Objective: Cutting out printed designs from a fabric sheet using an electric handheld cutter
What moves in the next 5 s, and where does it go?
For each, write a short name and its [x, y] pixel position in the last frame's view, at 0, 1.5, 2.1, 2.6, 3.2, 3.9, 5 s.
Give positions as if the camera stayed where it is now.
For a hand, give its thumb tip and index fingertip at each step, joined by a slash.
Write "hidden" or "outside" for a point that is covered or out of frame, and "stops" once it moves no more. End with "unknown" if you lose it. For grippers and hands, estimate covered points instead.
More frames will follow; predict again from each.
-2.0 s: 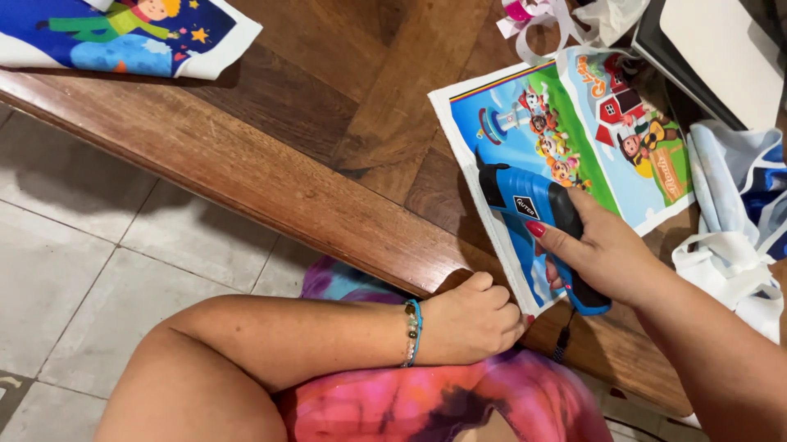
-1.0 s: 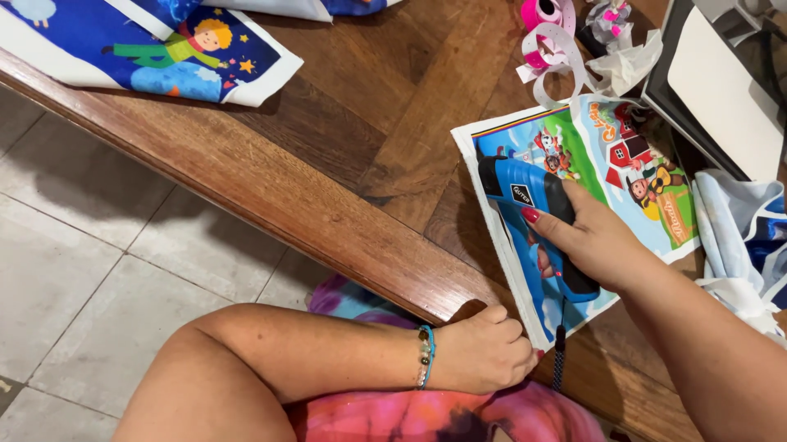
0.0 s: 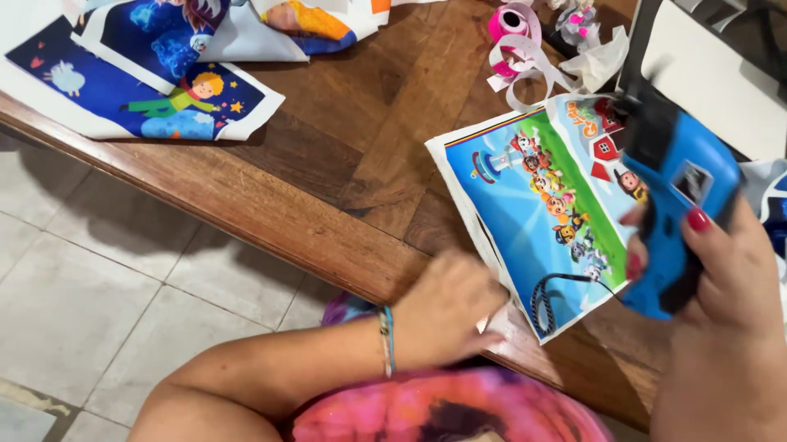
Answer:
blue electric cutter: [676, 203] [692, 250] [715, 247] [678, 326] [636, 414] [703, 410] [695, 373]
Paw Patrol fabric print: [536, 215] [536, 215] [536, 215] [536, 215] [536, 215] [527, 209] [479, 220]
farm cartoon fabric print: [603, 147] [603, 147] [603, 147] [603, 147] [603, 147] [603, 147] [618, 206]
white fabric offcut strip: [486, 258] [487, 49] [487, 49] hidden hidden hidden hidden
left hand: [505, 339]/[496, 291] [473, 83]/[463, 91] [446, 72]/[433, 77] [512, 212]/[504, 215] [524, 333]/[507, 326] [533, 325]/[555, 289] [559, 359]/[596, 316]
right hand: [680, 217]/[667, 174] [699, 251]/[691, 240] [726, 252]/[702, 242] unknown

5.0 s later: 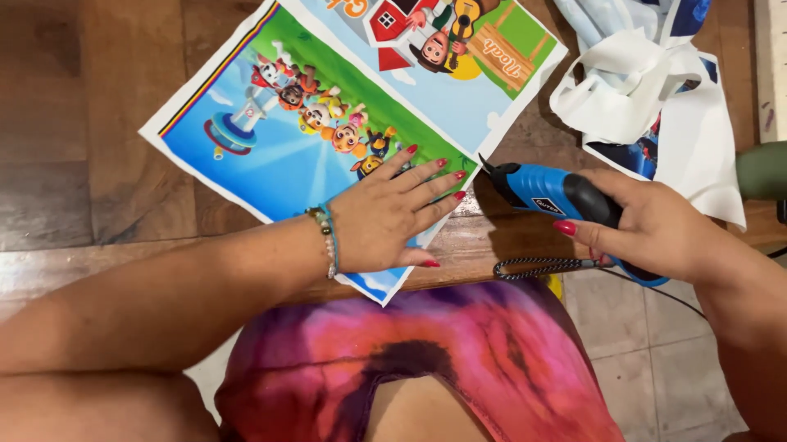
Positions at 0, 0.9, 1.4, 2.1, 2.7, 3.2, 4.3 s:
left hand: [437, 263]/[460, 198] [432, 267]/[455, 202] [432, 266]/[455, 202] [429, 278]/[454, 211] [427, 305]/[440, 248] [430, 310]/[442, 237] [429, 311]/[433, 234]

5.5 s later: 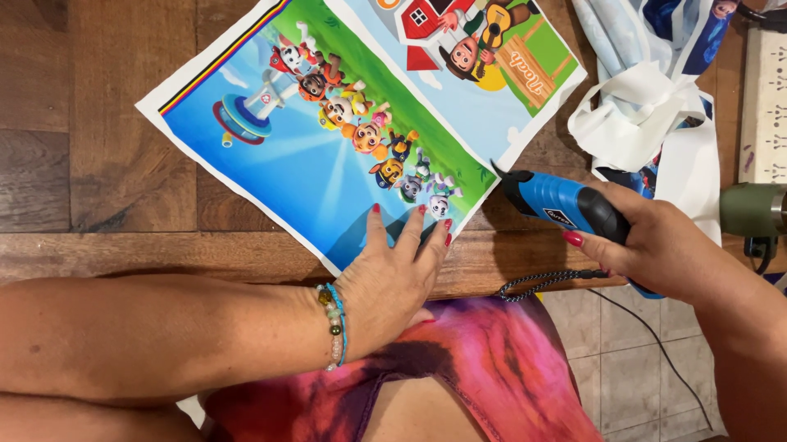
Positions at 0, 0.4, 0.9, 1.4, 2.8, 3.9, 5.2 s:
blue electric cutter: [575, 214] [568, 204] [567, 206] [556, 196] [523, 160] [473, 107] [407, 36]
Paw Patrol fabric print: [320, 139] [318, 139] [317, 139] [317, 139] [329, 152] [339, 150] [338, 143]
left hand: [434, 318]/[448, 244] [436, 318]/[448, 246] [434, 316]/[448, 247] [432, 314]/[448, 246] [432, 308]/[449, 247] [436, 308]/[453, 235] [438, 289]/[455, 231]
right hand: [580, 242]/[568, 199] [571, 235]/[565, 191] [568, 234]/[563, 202] [559, 227]/[559, 191] [522, 185]/[527, 151] [466, 126]/[475, 102] [400, 56]/[411, 24]

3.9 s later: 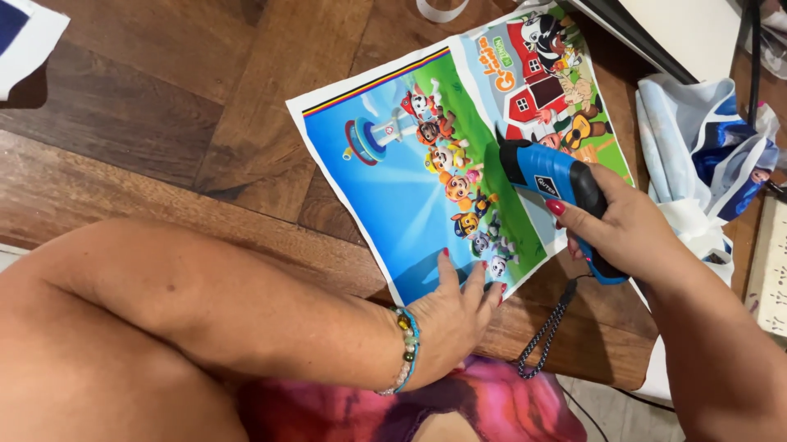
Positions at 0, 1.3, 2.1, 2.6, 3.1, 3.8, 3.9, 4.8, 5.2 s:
blue electric cutter: [562, 193] [530, 122] [514, 97] [553, 98] [677, 332] [634, 354] [622, 359] [576, 282] [567, 280]
Paw Patrol fabric print: [418, 190] [421, 184] [423, 181] [415, 187] [337, 140] [315, 178] [323, 178] [334, 161] [328, 148]
left hand: [467, 363]/[502, 297] [476, 344]/[506, 294] [471, 361]/[507, 293] [501, 288]/[492, 255] [345, 108]/[241, 86] [349, 250]/[330, 173] [372, 282]/[378, 199] [456, 299]/[466, 235] [436, 314]/[456, 246]
right hand: [554, 207]/[562, 190] [521, 135]/[532, 113] [506, 108]/[518, 95] [551, 115]/[555, 86] [672, 342]/[671, 318] [623, 362]/[611, 339] [618, 372]/[611, 351] [571, 308]/[568, 255] [580, 314]/[564, 265]

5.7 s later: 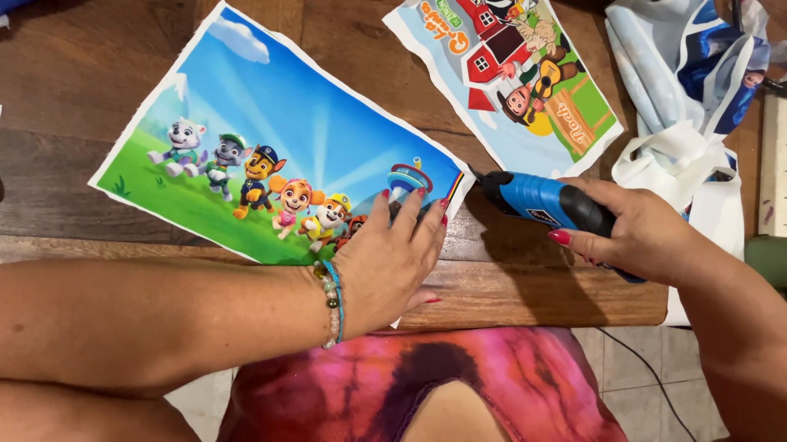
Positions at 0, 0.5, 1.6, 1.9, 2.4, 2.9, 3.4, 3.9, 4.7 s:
blue electric cutter: [559, 211] [558, 208] [538, 193] [531, 187] [514, 176] [503, 167] [492, 159] [486, 154] [501, 166]
right hand: [561, 240]/[554, 190] [561, 240]/[558, 189] [545, 222]/[540, 171] [539, 218]/[532, 164] [521, 204]/[516, 154] [508, 196]/[503, 145] [501, 189]/[497, 135] [494, 187]/[489, 130] [511, 201]/[504, 142]

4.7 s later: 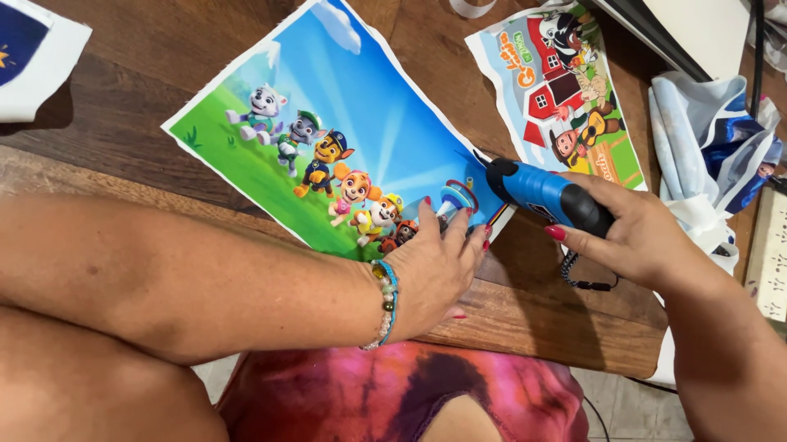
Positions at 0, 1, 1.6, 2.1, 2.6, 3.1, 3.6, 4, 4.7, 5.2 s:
blue electric cutter: [553, 201] [544, 192] [530, 176] [518, 166] [503, 148] [487, 132] [476, 111] [462, 90] [436, 56] [411, 24]
Paw Patrol fabric print: [341, 145] [341, 145] [343, 144] [349, 153] [356, 152] [360, 151] [362, 151] [364, 149] stops
right hand: [558, 236]/[560, 179] [548, 222]/[552, 167] [537, 209]/[542, 147] [522, 193]/[528, 136] [504, 177]/[512, 127] [486, 160]/[492, 109] [476, 140]/[486, 90] [463, 122]/[470, 71] [436, 87]/[441, 45] [409, 50]/outside

